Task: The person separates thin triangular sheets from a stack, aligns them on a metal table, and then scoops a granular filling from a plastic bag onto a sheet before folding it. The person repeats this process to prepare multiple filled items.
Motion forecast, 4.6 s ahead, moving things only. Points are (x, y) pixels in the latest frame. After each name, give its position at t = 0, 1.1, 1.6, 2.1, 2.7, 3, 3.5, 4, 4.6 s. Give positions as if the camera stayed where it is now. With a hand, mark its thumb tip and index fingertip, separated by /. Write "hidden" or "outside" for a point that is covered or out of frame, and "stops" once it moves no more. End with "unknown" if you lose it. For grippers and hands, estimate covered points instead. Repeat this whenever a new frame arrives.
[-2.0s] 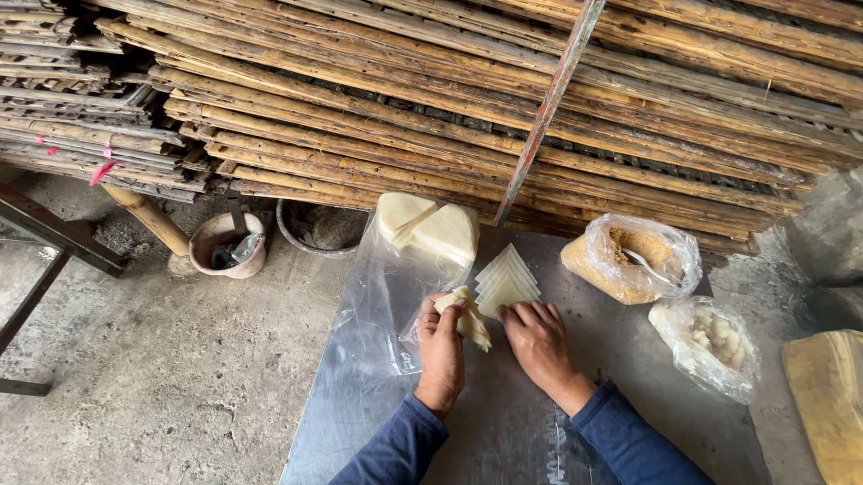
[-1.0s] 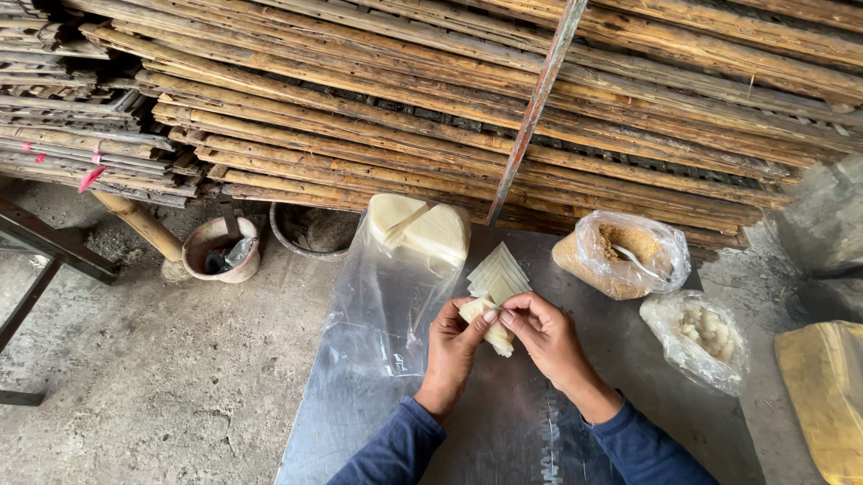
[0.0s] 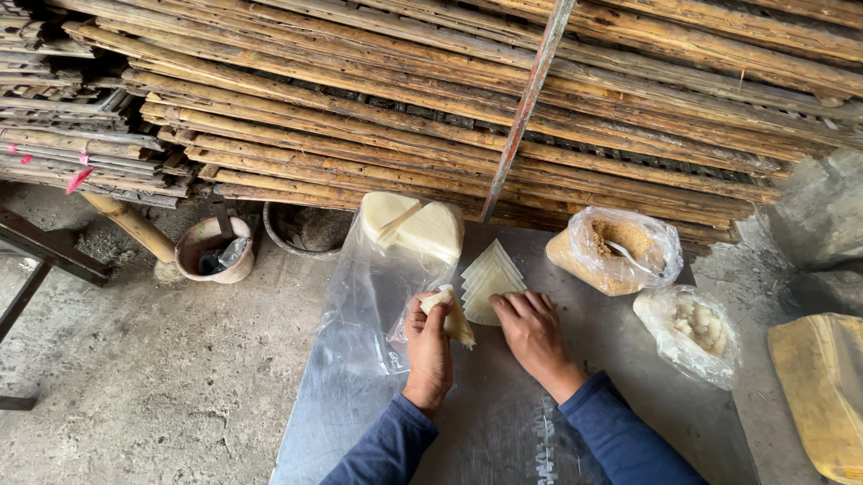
small bundle of triangular wrapper sheets: (450, 313) (450, 313) (458, 314) (483, 316) (480, 314) (450, 311) stops
thin triangular wrapper sheet: hidden hidden hidden hidden (528, 287) (541, 276) (489, 306) (490, 309) (494, 324)
left hand: (443, 302)/(443, 297) (444, 303)/(442, 296) (453, 301)/(453, 297) (466, 304)/(478, 301) (458, 306)/(461, 302) (442, 302)/(444, 296) stops
right hand: (502, 310)/(493, 296) (493, 333)/(487, 322) (498, 316)/(495, 305) (492, 316)/(494, 304) (552, 276)/(551, 274) (547, 275)/(550, 270) (496, 324)/(489, 310) (489, 344)/(480, 330) (478, 343)/(483, 336)

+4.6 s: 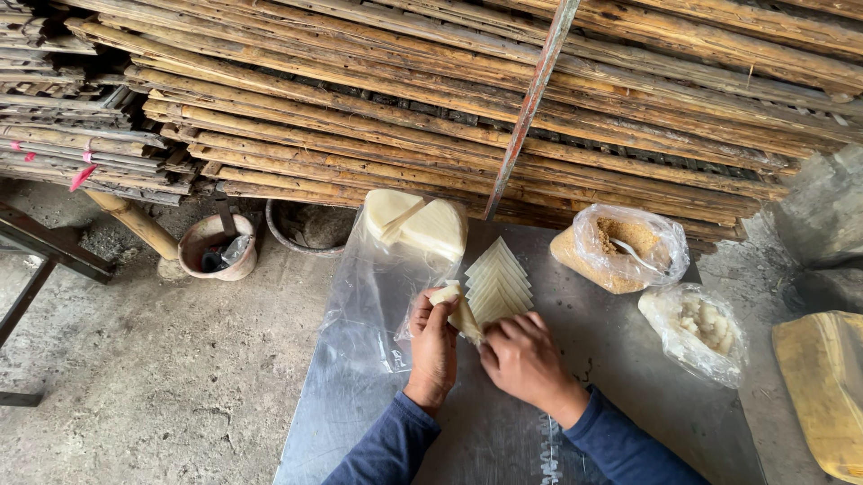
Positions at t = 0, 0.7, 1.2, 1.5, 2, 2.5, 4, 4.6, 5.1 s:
small bundle of triangular wrapper sheets: (457, 310) (487, 304) (489, 316) (485, 313) (453, 303) (453, 304) (499, 319) stops
thin triangular wrapper sheet: hidden hidden hidden (503, 303) (552, 279) (498, 314) hidden hidden hidden
left hand: (448, 301)/(451, 293) (488, 311)/(490, 295) (492, 311)/(484, 301) (490, 310)/(482, 302) (453, 294)/(449, 291) (452, 294)/(448, 291) (487, 315)/(497, 308) (505, 329)/(499, 309) (503, 326)/(496, 314)
right hand: (483, 342)/(488, 335) (502, 318)/(502, 304) (506, 314)/(499, 310) (504, 327)/(497, 314) (558, 281)/(557, 272) (501, 344)/(494, 326) (506, 341)/(516, 320) (519, 338)/(519, 329) (519, 334)/(517, 326)

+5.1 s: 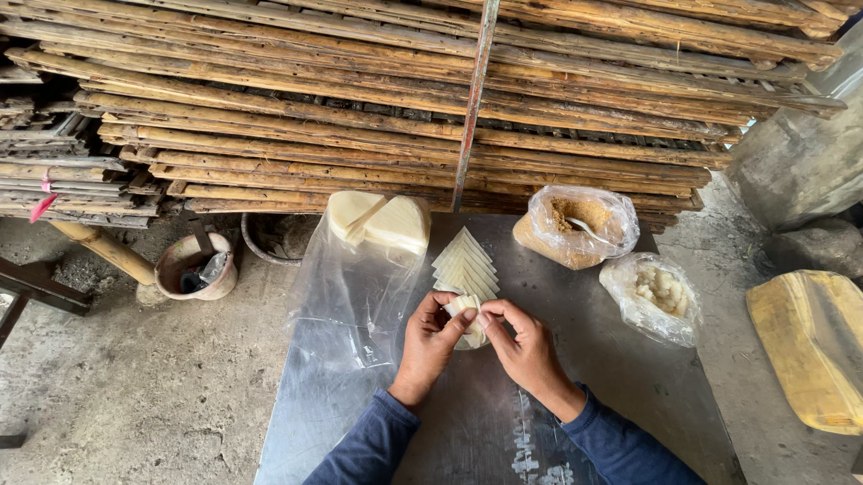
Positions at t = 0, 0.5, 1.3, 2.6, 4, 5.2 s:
small bundle of triangular wrapper sheets: (464, 311) (466, 310) (464, 309) (423, 290) stops
thin triangular wrapper sheet: hidden hidden (486, 305) (455, 320) (455, 326) (461, 335)
left hand: (469, 312)/(462, 302) (473, 316)/(468, 300) (465, 309)/(464, 298) (418, 289)/(417, 280) (427, 292)/(426, 283) (418, 282)/(418, 282)
right hand: (482, 318)/(481, 310) (484, 315)/(483, 312) (500, 306)/(493, 299) (465, 345)/(457, 332) (459, 361)/(452, 346) (536, 272)/(536, 267)

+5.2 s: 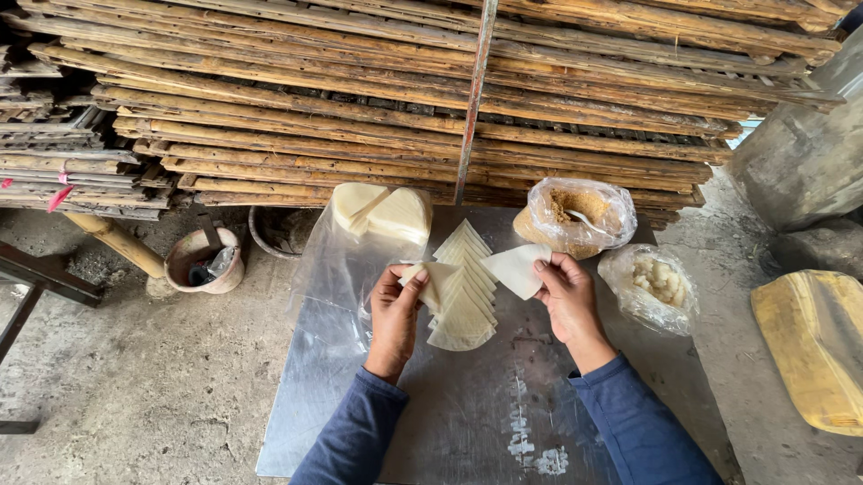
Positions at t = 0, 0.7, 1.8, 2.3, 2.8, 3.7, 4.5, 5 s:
small bundle of triangular wrapper sheets: (426, 282) (421, 284) (469, 295) (468, 302) (470, 306) (468, 300) (417, 274) (424, 277)
thin triangular wrapper sheet: (519, 268) (457, 324) (467, 343) (467, 343) (467, 343) (467, 343) hidden hidden
thin triangular wrapper sheet: hidden hidden hidden hidden hidden (486, 293) (462, 326) (458, 328)
left hand: (419, 272)/(419, 272) (417, 273)/(416, 272) (465, 305)/(471, 287) (470, 309)/(470, 293) (474, 311)/(473, 298) (470, 306)/(470, 293) (412, 275)/(410, 266) (421, 279)/(418, 267)
right hand: (536, 264)/(536, 259) (469, 335)/(463, 323) (476, 318)/(486, 296) (484, 313)/(483, 304) (491, 307)/(483, 308) (488, 308)/(484, 300) (480, 310)/(477, 301) (467, 347)/(461, 334)

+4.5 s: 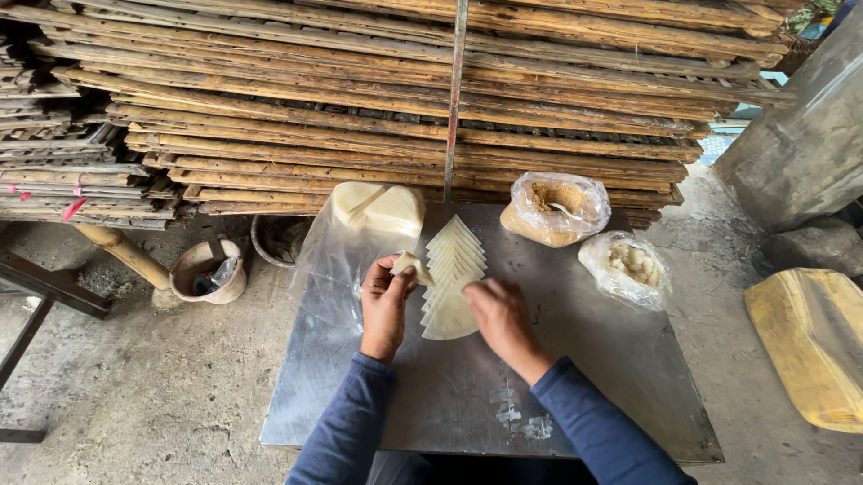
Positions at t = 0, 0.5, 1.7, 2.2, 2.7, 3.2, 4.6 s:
small bundle of triangular wrapper sheets: (411, 267) (417, 269) (432, 278) (454, 289) (461, 294) (449, 285) (422, 274)
thin triangular wrapper sheet: (453, 313) (449, 314) (455, 332) (455, 332) (455, 332) (455, 332) hidden
thin triangular wrapper sheet: hidden hidden hidden hidden (469, 286) (496, 279) (454, 325)
left hand: (407, 268)/(405, 260) (414, 271)/(412, 260) (429, 276)/(427, 266) (456, 293)/(453, 278) (458, 293)/(458, 289) (430, 277)/(431, 276) (412, 272)/(414, 270)
right hand: (471, 300)/(468, 292) (459, 333)/(453, 322) (467, 312)/(469, 313) (459, 300)/(463, 285) (467, 303)/(468, 295) (517, 273)/(516, 270) (458, 357)/(447, 341)

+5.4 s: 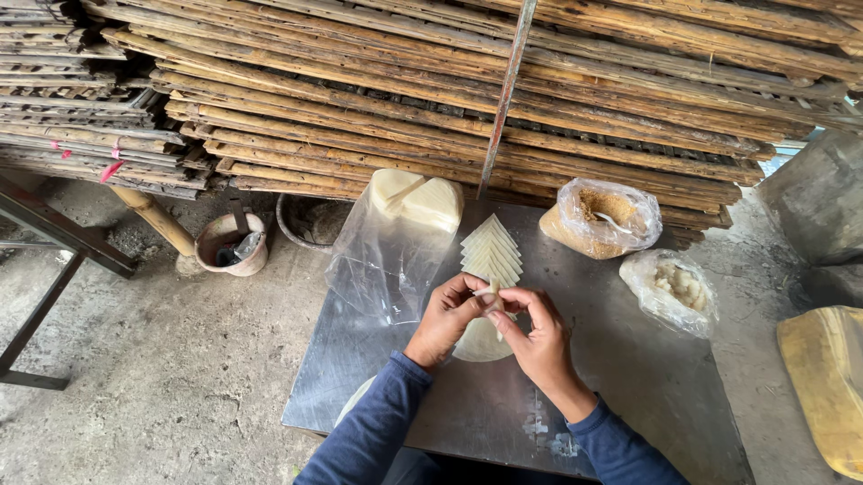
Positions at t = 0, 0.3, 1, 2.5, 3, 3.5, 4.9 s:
small bundle of triangular wrapper sheets: (491, 298) (493, 301) (495, 306) (452, 273) stops
thin triangular wrapper sheet: hidden hidden (507, 311) (482, 330) (483, 331) (482, 334) (485, 339)
left hand: (487, 295)/(489, 294) (495, 302)/(490, 291) (493, 305)/(491, 289) (444, 268)/(436, 261) (446, 268)/(439, 261) (447, 269)/(440, 263) (447, 262)/(442, 259)
right hand: (494, 314)/(505, 294) (502, 311)/(505, 297) (521, 304)/(521, 303) (483, 367)/(471, 351) (483, 368)/(471, 352) (477, 369)/(471, 355) (522, 304)/(519, 293)

